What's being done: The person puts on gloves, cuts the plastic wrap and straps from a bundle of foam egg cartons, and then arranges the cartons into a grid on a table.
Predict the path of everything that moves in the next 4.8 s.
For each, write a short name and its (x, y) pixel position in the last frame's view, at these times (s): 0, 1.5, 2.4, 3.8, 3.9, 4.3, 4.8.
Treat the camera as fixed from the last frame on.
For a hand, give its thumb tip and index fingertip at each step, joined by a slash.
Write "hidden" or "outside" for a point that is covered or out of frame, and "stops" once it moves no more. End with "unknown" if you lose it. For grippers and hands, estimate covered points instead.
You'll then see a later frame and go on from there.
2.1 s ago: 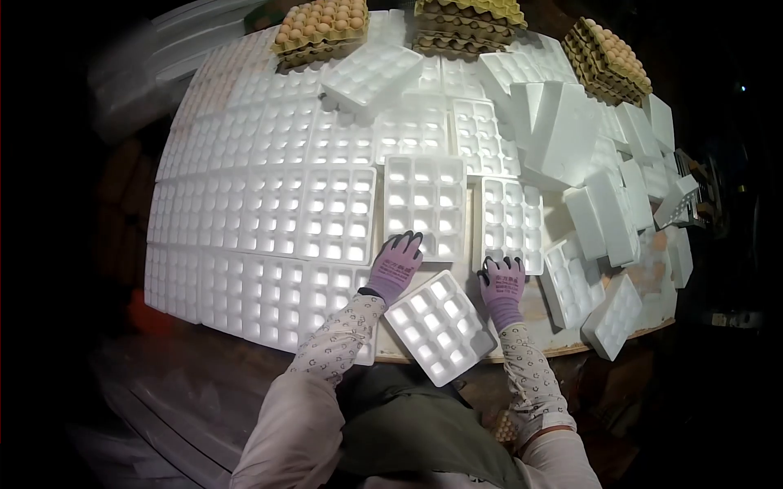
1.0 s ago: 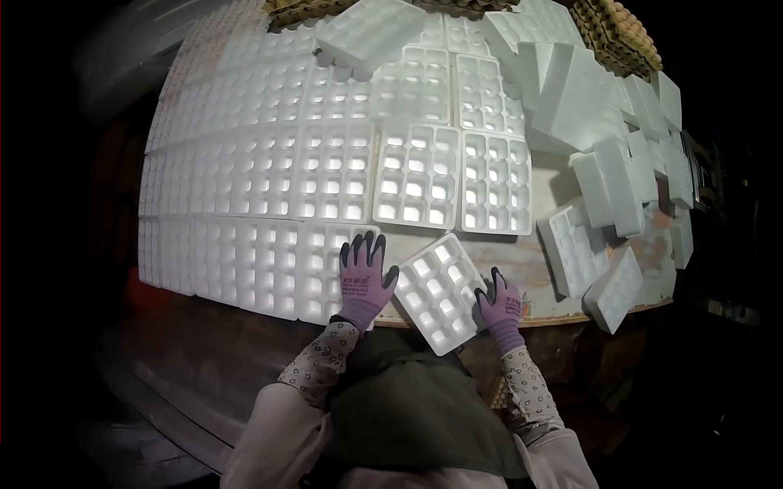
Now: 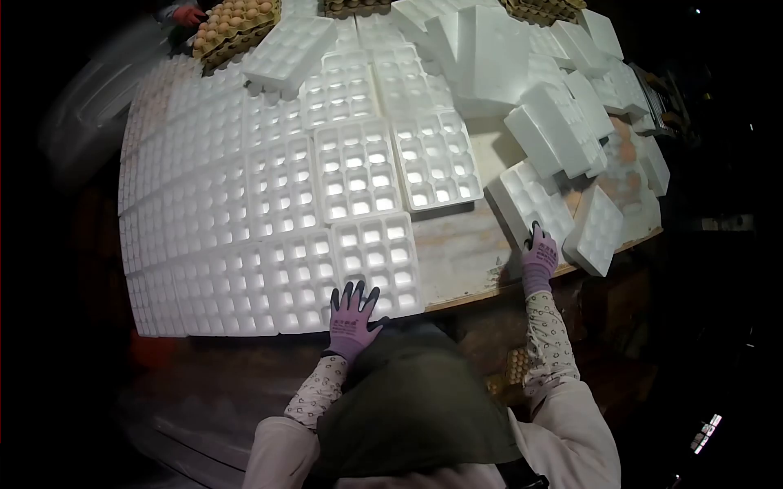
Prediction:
white foam egg carton: (532, 205) (543, 185) (504, 153) (493, 149) stops
white foam egg carton: (533, 141) (586, 156) (545, 140) stops
white foam egg carton: (563, 128) (563, 128) (583, 149) (583, 140) stops
white foam egg carton: (595, 230) (595, 230) (595, 230) (519, 239) stops
white foam egg carton: (590, 105) (590, 105) (590, 105) (573, 222) stops
white foam egg carton: (493, 55) (493, 55) (493, 55) (493, 55) (493, 55) (523, 52) (458, 59)
white foam egg carton: (445, 44) (445, 44) (445, 44) (445, 44) (445, 44) (555, 78) (625, 201)
left hand: (385, 320)/(377, 289) (561, 222)/(568, 210) (550, 209)/(547, 183) (539, 279)/(536, 260) (534, 232)/(522, 210) (513, 81)/(488, 68) (442, 55)/(427, 52)
right hand: (528, 243)/(536, 224) (598, 199)/(602, 181) (596, 173)/(609, 160) (580, 232)/(576, 211) (575, 148)/(575, 123) (570, 82)/(563, 71) (621, 240)/(628, 228)

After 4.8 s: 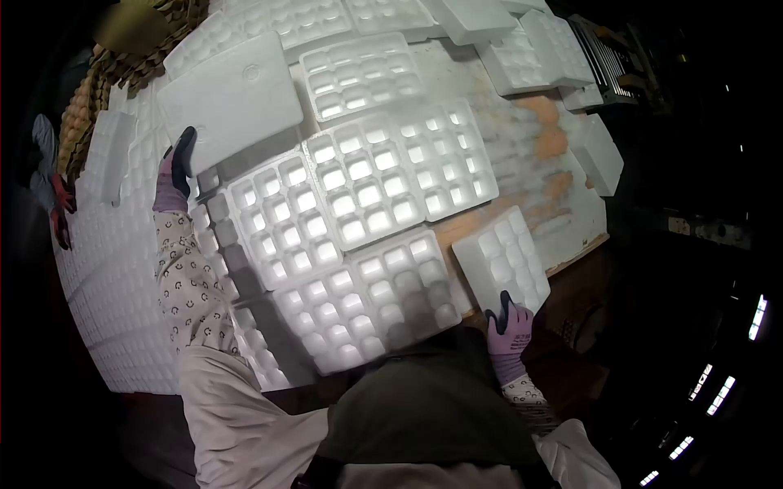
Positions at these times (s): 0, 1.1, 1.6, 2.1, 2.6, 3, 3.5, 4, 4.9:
white foam egg carton: (230, 104) (503, 237) (481, 245) (466, 270) stops
white foam egg carton: (502, 263) (407, 295) stops
white foam egg carton: (597, 153) (597, 151) (544, 221) (529, 235) stops
white foam egg carton: (582, 92) (582, 92) (582, 92) (586, 80) (600, 175) (611, 198) stops
white foam egg carton: (558, 49) (558, 49) (558, 49) (558, 49) (568, 79) (610, 113) (621, 119) (562, 144) (562, 144)
white foam egg carton: (514, 64) (514, 64) (514, 64) (514, 64) (514, 64) (514, 64) (525, 69) (530, 134) (457, 160)
left hand: (178, 137)/(178, 127) (558, 292)/(567, 259) (560, 284)/(559, 259) (599, 214)/(599, 188) (573, 92)/(573, 83) (621, 164)/(620, 152) (518, 95)/(514, 80) (576, 157)/(566, 160) (333, 116)/(325, 111)
right hand: (491, 316)/(506, 299) (609, 192)/(627, 179) (617, 238)/(607, 232) (579, 114)/(583, 99) (611, 219)/(614, 210) (628, 216)/(630, 194) (636, 148)/(627, 143) (589, 166)/(585, 160) (504, 53)/(507, 24)

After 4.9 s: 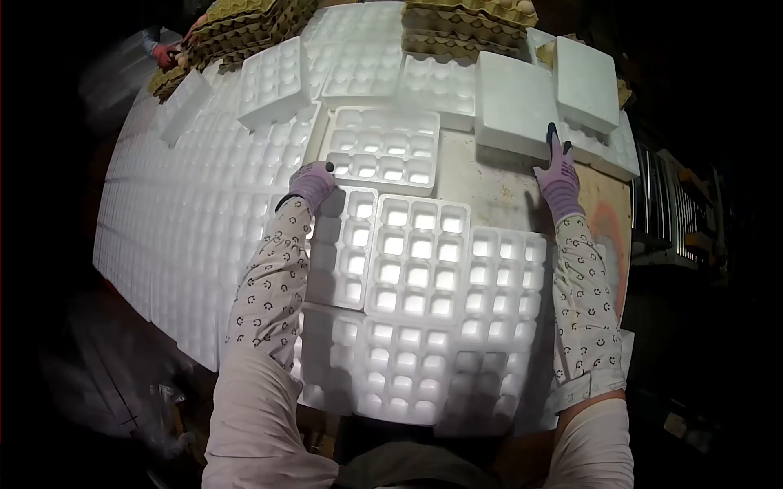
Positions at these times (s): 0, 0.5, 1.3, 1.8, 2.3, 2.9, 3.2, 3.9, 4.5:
white foam egg carton: (382, 149) (326, 140) (369, 146) stops
white foam egg carton: (516, 104) (492, 134) (413, 151) (422, 152) (424, 153) (427, 152) (429, 154) (428, 160) (434, 161)
left hand: (332, 175)/(332, 167) (324, 192)/(313, 179) (319, 159)/(312, 145) (390, 307)/(398, 268) (386, 311)/(396, 273) (393, 307)/(399, 268) (396, 306)/(399, 269) (398, 307)/(401, 273) (304, 112)/(291, 84)
right hand: (538, 167)/(552, 132) (507, 223)/(506, 211) (406, 226)/(417, 210) (423, 210)/(426, 185) (421, 210)/(424, 186) (423, 210)/(426, 191) (424, 209)/(427, 194) (407, 197)/(422, 166) (414, 174)/(434, 147)

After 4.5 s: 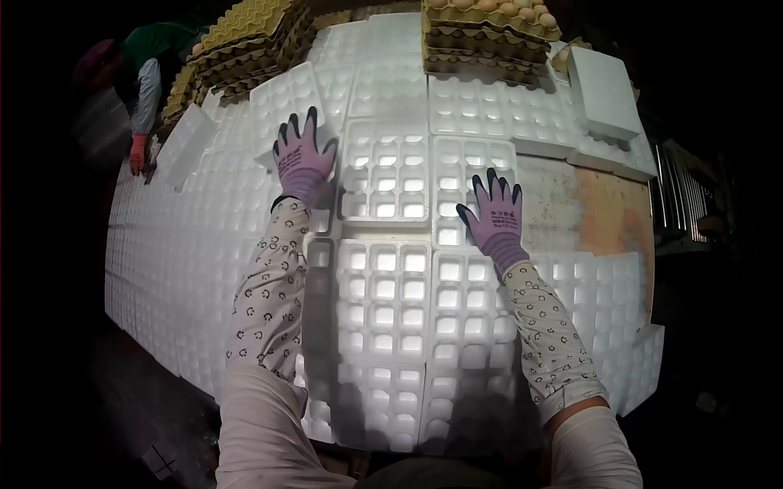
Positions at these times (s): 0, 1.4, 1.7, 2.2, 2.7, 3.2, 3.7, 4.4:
white foam egg carton: (475, 189) (584, 195) (581, 204) stops
white foam egg carton: (602, 92) (637, 214) (633, 218) (633, 218) (633, 218) (633, 218) (633, 218) (637, 223)
white foam egg carton: (186, 147) (186, 147) (186, 147) (407, 70) (503, 47) (710, 285) (655, 299) (642, 294)
left hand: (337, 150)/(318, 117) (595, 247)/(604, 228) (593, 237)/(605, 194) (454, 119)/(388, 92) (610, 174)/(602, 157) (668, 284)/(681, 255) (603, 350)/(614, 324) (625, 315)/(637, 286)
right hand: (462, 208)/(478, 177) (633, 257)/(619, 250) (641, 295)/(638, 282) (658, 269)/(669, 258) (697, 309)/(705, 295) (707, 300)/(706, 287) (671, 307)/(665, 295) (648, 278)/(664, 245)

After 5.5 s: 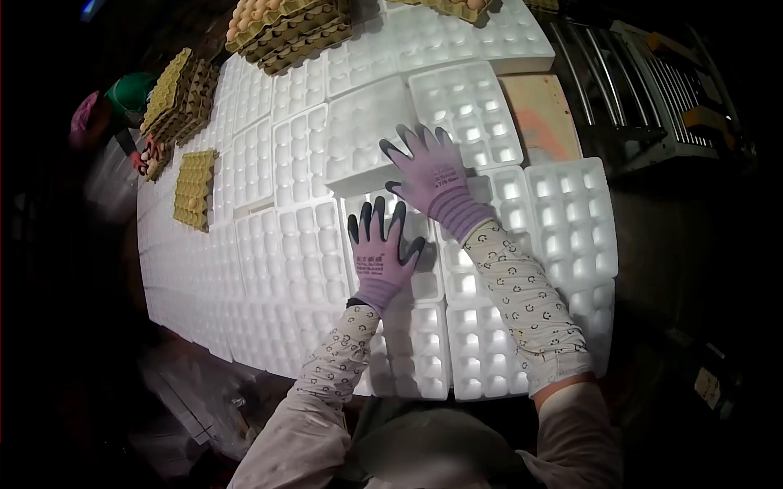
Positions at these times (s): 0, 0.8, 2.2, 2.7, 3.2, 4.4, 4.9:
white foam egg carton: (465, 116) (446, 120) hidden hidden hidden hidden hidden
left hand: (415, 240)/(397, 202) (420, 268)/(401, 236) (297, 439)/(285, 431) (293, 454)/(293, 453) (240, 428)/(246, 428) (190, 446)/(194, 449) (179, 445)/(182, 449)
right hand: (398, 180)/(393, 141) (442, 140)/(481, 117) (284, 401)/(275, 383) (238, 342)/(245, 340) (232, 350)/(235, 344) (181, 436)/(183, 436) (187, 433)/(190, 437)

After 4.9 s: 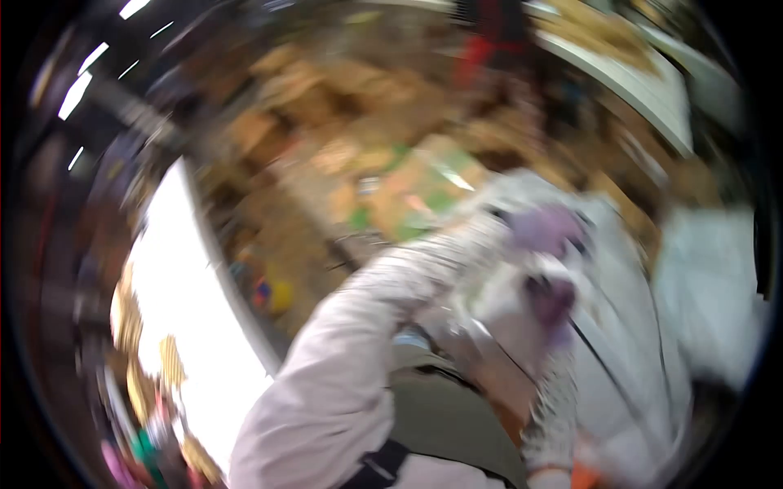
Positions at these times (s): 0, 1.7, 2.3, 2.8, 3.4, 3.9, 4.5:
white foam egg carton: (538, 271) (254, 230) (205, 199) (165, 187) (131, 199) (140, 228) (143, 228)
left hand: (559, 245)/(571, 226) (238, 265)/(249, 258) (205, 224)/(209, 225) (175, 202)/(174, 209) (164, 208)/(159, 217) stops
right hand: (526, 283)/(544, 267) (542, 274)/(561, 259) (278, 168)/(283, 152) (179, 173)/(180, 169) (140, 186)/(137, 184) (144, 216)/(142, 217) (145, 209)/(146, 209)

